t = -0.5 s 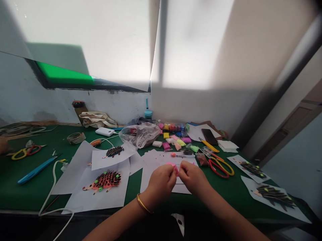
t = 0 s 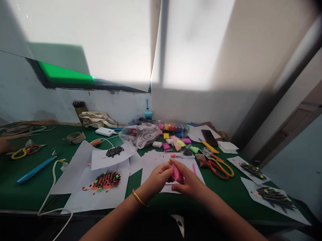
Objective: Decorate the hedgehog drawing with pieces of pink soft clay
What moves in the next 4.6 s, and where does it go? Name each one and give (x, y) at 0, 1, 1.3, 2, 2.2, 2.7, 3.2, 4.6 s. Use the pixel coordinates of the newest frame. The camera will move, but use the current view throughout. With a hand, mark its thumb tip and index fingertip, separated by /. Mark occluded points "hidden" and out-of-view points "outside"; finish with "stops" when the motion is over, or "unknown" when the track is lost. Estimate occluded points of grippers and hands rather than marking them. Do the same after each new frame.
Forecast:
left hand: (173, 171)/(172, 175) (176, 174)/(172, 178) (173, 170)/(171, 175) (173, 169)/(175, 170) (173, 171)/(173, 171) (174, 172)/(174, 172) (173, 175)/(178, 172) (170, 168)/(170, 167)
right hand: (172, 187)/(171, 161) (174, 175)/(174, 177) (171, 181)/(171, 164) (174, 177)/(174, 165) (174, 177)/(173, 166) (173, 180)/(172, 164) (173, 176)/(171, 165) (174, 178)/(175, 168)

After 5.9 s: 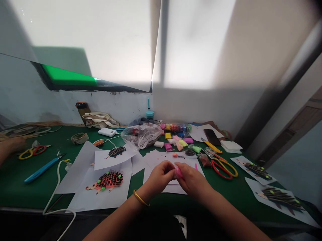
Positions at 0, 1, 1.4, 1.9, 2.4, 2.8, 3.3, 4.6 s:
pink clay packet in clear wrapper: (178, 173) (178, 177) (179, 187) (178, 186) (178, 187) (177, 187) (177, 185) (178, 185)
left hand: (176, 172)/(175, 172) (175, 180)/(175, 180) (174, 185)/(174, 185) (176, 190)/(174, 187) (177, 187)/(175, 188) (178, 188)/(174, 189) (176, 186)/(174, 183) (176, 183)/(180, 178)
right hand: (178, 175)/(174, 165) (177, 187)/(173, 171) (177, 196)/(172, 177) (177, 189)/(175, 191) (178, 197)/(175, 182) (180, 190)/(178, 189) (178, 194)/(176, 187) (180, 185)/(180, 192)

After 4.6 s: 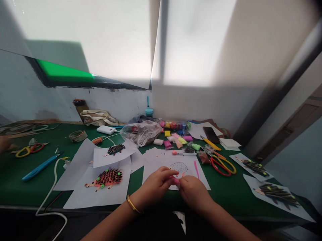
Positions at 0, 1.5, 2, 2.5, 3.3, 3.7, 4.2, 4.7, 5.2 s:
pink clay packet in clear wrapper: (177, 182) (180, 181) (185, 178) (184, 176) (181, 176) (181, 178) (178, 178) (181, 175) (182, 172)
piece of pink soft clay: hidden (167, 172) (164, 164) (162, 161) (168, 167) (168, 169) (169, 172) (157, 156) (157, 159)
left hand: (175, 180)/(179, 175) (174, 172)/(173, 173) (164, 159)/(163, 160) (172, 164)/(169, 163) (178, 171)/(172, 168) (176, 175)/(172, 171) (177, 176)/(175, 174) (161, 155)/(162, 152) (163, 155)/(162, 160)
right hand: (179, 183)/(179, 189) (175, 184)/(176, 184) (179, 175)/(182, 183) (178, 175)/(179, 179) (177, 176)/(177, 178) (175, 178)/(178, 179) (176, 177)/(178, 185) (176, 175)/(177, 179) (179, 175)/(177, 166)

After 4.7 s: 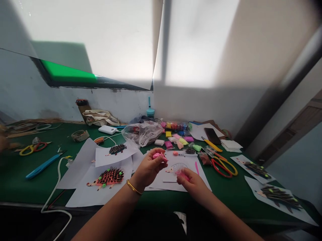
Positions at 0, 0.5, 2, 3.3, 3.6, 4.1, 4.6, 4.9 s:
pink clay packet in clear wrapper: (183, 175) (184, 172) (184, 160) (174, 141) stops
left hand: (163, 155)/(163, 152) (165, 156)/(164, 160) (164, 152)/(164, 158) (167, 148)/(177, 148) (163, 155)/(166, 145) (169, 159)/(178, 154) (172, 161)/(177, 152) (174, 164)/(182, 160)
right hand: (177, 175)/(179, 179) (180, 175)/(179, 166) (183, 161)/(183, 158) (158, 173)/(154, 151) (157, 186)/(150, 158) (159, 179)/(154, 155) (159, 183)/(154, 160) (161, 188)/(152, 162)

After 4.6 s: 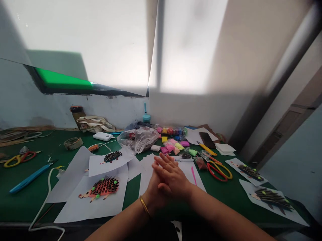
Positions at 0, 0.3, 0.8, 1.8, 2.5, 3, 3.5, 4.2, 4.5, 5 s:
piece of pink soft clay: hidden hidden hidden (171, 177) (172, 180) (172, 182) (171, 182) (172, 176) (170, 178) (158, 175)
left hand: (168, 168)/(173, 158) (170, 171)/(178, 166) (174, 170)/(182, 166) (173, 178)/(173, 178) (174, 180)/(173, 174) (176, 182)/(176, 180) (174, 177)/(174, 178) (166, 169)/(173, 172) (172, 176)/(169, 177) (148, 157)/(162, 156)
right hand: (156, 192)/(150, 167) (157, 197)/(148, 170) (165, 176)/(158, 157) (170, 180)/(167, 180) (170, 183)/(168, 187) (169, 185)/(167, 184) (169, 181)/(168, 183) (172, 178)/(171, 181) (169, 183)/(168, 181) (162, 192)/(159, 170)

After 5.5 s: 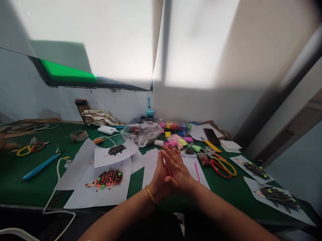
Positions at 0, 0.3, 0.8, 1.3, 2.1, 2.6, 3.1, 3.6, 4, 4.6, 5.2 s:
piece of pink soft clay: (168, 171) (171, 173) (165, 165) (154, 162) (159, 160) (166, 162) (176, 157) (173, 158) (177, 159) (177, 161) (177, 164)
left hand: (160, 151)/(176, 147) (160, 152)/(177, 152) (151, 146)/(167, 144) (142, 148)/(155, 146) (147, 146)/(162, 145) (153, 146)/(169, 146) (178, 152)/(178, 153) (171, 152)/(172, 155) (175, 157)/(176, 160) (182, 161)/(180, 153) (176, 154)/(178, 157)
right hand: (166, 181)/(161, 150) (177, 160)/(166, 145) (187, 142)/(176, 136) (183, 166)/(179, 163) (161, 181)/(156, 162) (171, 166)/(167, 163) (183, 152)/(177, 152) (174, 158)/(170, 160) (177, 161)/(173, 160) (176, 164)/(172, 164) (177, 165)/(175, 165)

